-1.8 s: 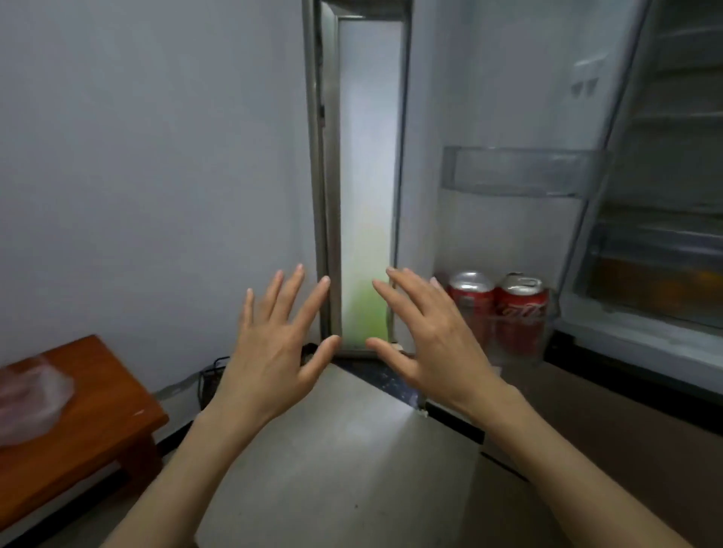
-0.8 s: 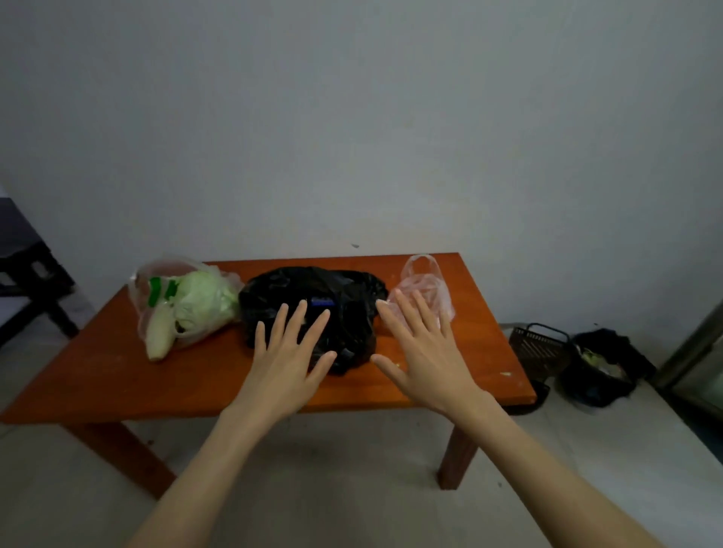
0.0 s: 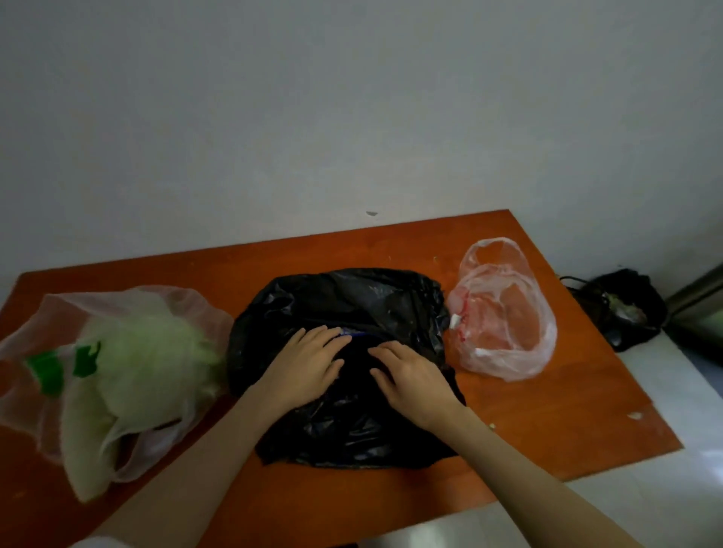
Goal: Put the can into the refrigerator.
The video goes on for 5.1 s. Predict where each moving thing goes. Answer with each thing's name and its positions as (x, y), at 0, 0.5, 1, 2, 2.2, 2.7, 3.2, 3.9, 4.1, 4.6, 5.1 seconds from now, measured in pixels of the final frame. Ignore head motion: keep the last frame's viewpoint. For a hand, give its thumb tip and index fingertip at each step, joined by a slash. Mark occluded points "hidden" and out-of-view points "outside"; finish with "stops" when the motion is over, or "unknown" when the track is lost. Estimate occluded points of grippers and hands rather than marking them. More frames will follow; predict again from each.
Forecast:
red cola can: hidden (358, 311) (358, 311) (356, 308) (356, 307) (358, 302) (355, 294) (353, 232) (394, 188) outside hidden
red cola can: hidden (403, 333) (403, 333) (403, 333) (403, 333) (400, 318) (406, 321) (400, 284) (450, 239) outside hidden
black plastic bag: (345, 364) (354, 362) (355, 355) (372, 328) stops
left hand: (343, 357)/(351, 328) (355, 310)/(360, 287) (363, 284)/(368, 271) (364, 283)/(376, 271) (364, 308)/(361, 278) (377, 299)/(365, 276) (366, 296)/(359, 267) (357, 217)/(343, 190) (398, 163)/(389, 132) unknown
right hand: (369, 366)/(366, 342) (399, 320)/(409, 289) (367, 313)/(366, 295) (398, 301)/(387, 285) (402, 294)/(403, 271) (396, 302)/(400, 299) (389, 306)/(417, 304) (379, 277)/(406, 244) (429, 238)/(466, 194) unknown

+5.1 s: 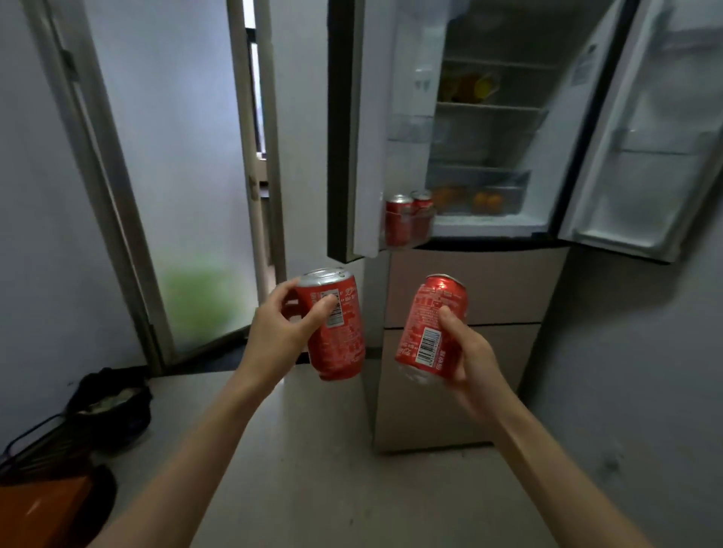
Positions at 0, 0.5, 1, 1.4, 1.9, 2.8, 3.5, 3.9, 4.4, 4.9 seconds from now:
red cola can: (332, 324) (419, 195) (437, 66) (404, 94) (383, 114) (407, 110) stops
red cola can: (433, 328) (489, 205) (481, 71) (438, 90) (421, 105) (427, 108) hidden hidden hidden hidden
left hand: (345, 300)/(321, 281) (433, 174)/(409, 161) (458, 42)/(428, 39) (440, 70)/(409, 75) (410, 90)/(396, 101) (433, 88)/(420, 62) (320, 226)/(278, 172) outside unknown
right hand: (434, 316)/(422, 315) (489, 193)/(489, 189) (489, 58)/(479, 66) (436, 79)/(444, 79) (422, 90)/(422, 93) (436, 99)/(436, 81) (330, 217)/(312, 161) outside outside outside

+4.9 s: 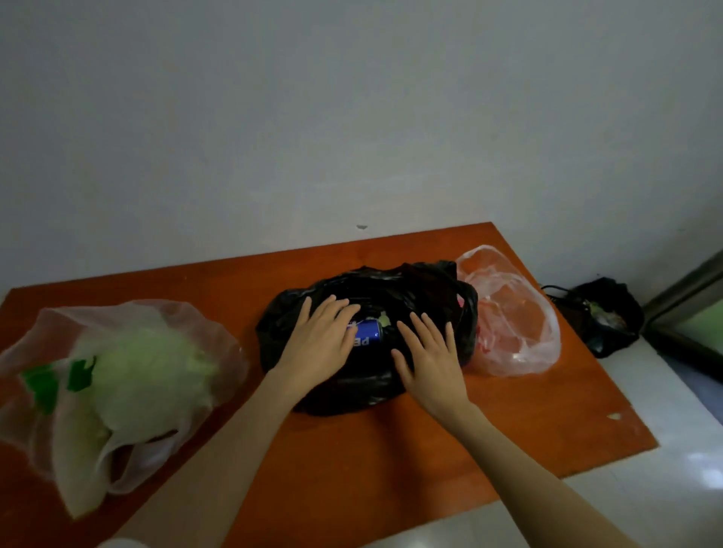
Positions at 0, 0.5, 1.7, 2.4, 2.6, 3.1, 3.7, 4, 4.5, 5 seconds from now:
blue Pepsi can: (364, 332) (360, 335) outside hidden hidden hidden hidden hidden hidden hidden
left hand: (355, 322)/(357, 295) (349, 355)/(350, 311) outside unknown
right hand: (395, 348)/(401, 330) (380, 375)/(391, 364) outside unknown

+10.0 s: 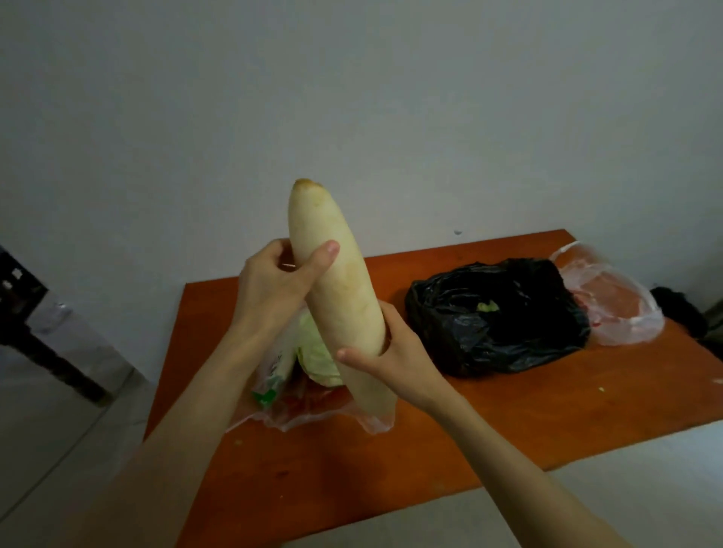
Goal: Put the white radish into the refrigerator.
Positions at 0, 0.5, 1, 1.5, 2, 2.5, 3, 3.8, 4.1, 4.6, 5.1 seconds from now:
white radish: (341, 296) (616, 413) hidden hidden hidden hidden hidden hidden hidden hidden hidden
left hand: (342, 244)/(319, 249) (622, 367)/(582, 327) unknown
right hand: (331, 352)/(352, 296) (582, 423)/(609, 391) unknown

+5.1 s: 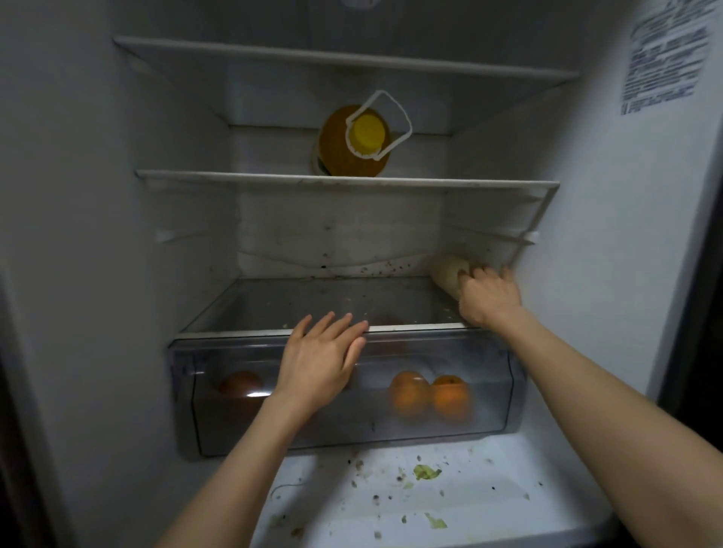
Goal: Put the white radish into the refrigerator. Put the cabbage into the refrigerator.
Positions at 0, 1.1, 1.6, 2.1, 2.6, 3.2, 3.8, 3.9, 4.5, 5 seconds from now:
white radish: (458, 278) (704, 434) hidden hidden hidden hidden hidden hidden hidden hidden
right hand: (459, 293)/(460, 270) outside unknown

